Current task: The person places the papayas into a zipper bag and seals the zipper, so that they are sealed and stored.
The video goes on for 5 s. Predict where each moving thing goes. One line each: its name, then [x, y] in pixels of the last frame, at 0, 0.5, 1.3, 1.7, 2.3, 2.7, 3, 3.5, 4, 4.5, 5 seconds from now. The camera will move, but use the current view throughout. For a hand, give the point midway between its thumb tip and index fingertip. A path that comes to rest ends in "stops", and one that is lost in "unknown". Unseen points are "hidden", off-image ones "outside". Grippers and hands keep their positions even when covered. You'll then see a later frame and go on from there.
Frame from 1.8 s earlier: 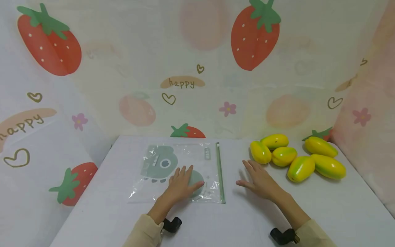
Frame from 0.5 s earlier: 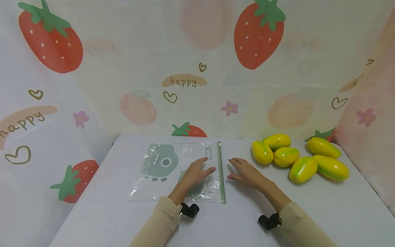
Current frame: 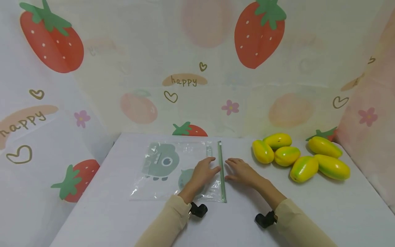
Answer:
left hand: [214, 160] [216, 161] [214, 163] [215, 166] [213, 167] [211, 171] stops
right hand: [221, 166] [220, 168] [216, 170] [216, 170] [217, 170] [217, 170] [217, 171] [220, 164] [239, 149] [253, 144] [254, 144]

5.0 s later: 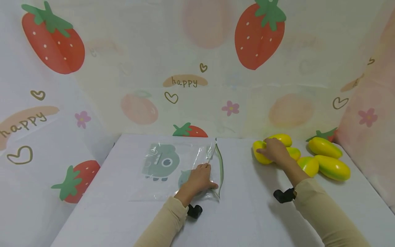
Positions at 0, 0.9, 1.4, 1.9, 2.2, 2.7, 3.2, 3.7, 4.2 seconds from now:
yellow-green papaya: [263, 152] [262, 152] [257, 152] [247, 154] [239, 157] [229, 159] [222, 162] [218, 162] [217, 162]
right hand: [255, 145] [253, 149] [250, 147] [241, 149] [234, 151] [224, 154] [218, 157] [214, 157] [214, 157]

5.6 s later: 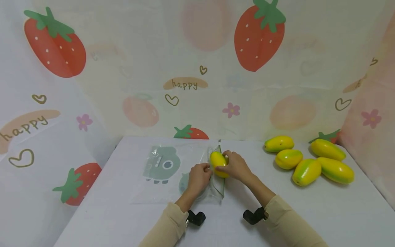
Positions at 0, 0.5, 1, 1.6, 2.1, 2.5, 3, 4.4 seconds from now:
yellow-green papaya: [220, 164] [218, 162] [214, 160] [210, 160] [209, 160] [206, 159] [202, 158] [202, 158]
right hand: [216, 159] [215, 157] [214, 157] [213, 156] [213, 157] [213, 156] [213, 155] [250, 139]

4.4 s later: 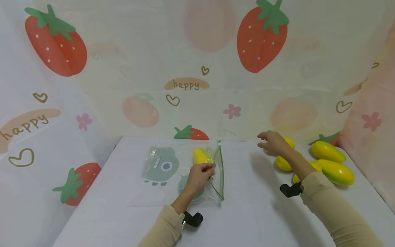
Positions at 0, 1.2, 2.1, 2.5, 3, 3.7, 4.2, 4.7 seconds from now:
yellow-green papaya: [281, 145] [281, 145] [278, 146] [278, 147] [277, 146] [278, 146] [272, 142] [270, 142]
right hand: [251, 140] [264, 140] [267, 143] [267, 143] [269, 144] [269, 143] [264, 141] [263, 141]

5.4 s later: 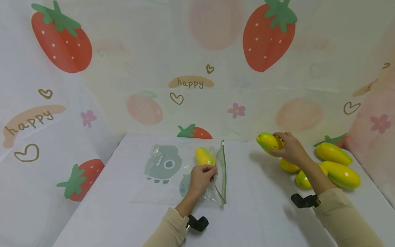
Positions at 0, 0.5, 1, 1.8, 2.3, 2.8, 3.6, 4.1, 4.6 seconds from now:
yellow-green papaya: [270, 144] [264, 149] [258, 152] [246, 157] [239, 159] [233, 162] [227, 165] [221, 165] [218, 164]
right hand: [264, 142] [258, 145] [252, 148] [242, 151] [235, 153] [228, 157] [221, 158] stops

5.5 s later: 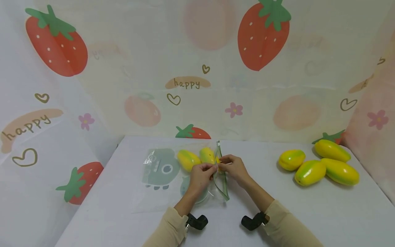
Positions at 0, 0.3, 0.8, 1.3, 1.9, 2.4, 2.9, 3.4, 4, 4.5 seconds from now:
right hand: [215, 160] [212, 160] [219, 155] [228, 151] [239, 146] [250, 142] [262, 141] [271, 140] [280, 143] [283, 151]

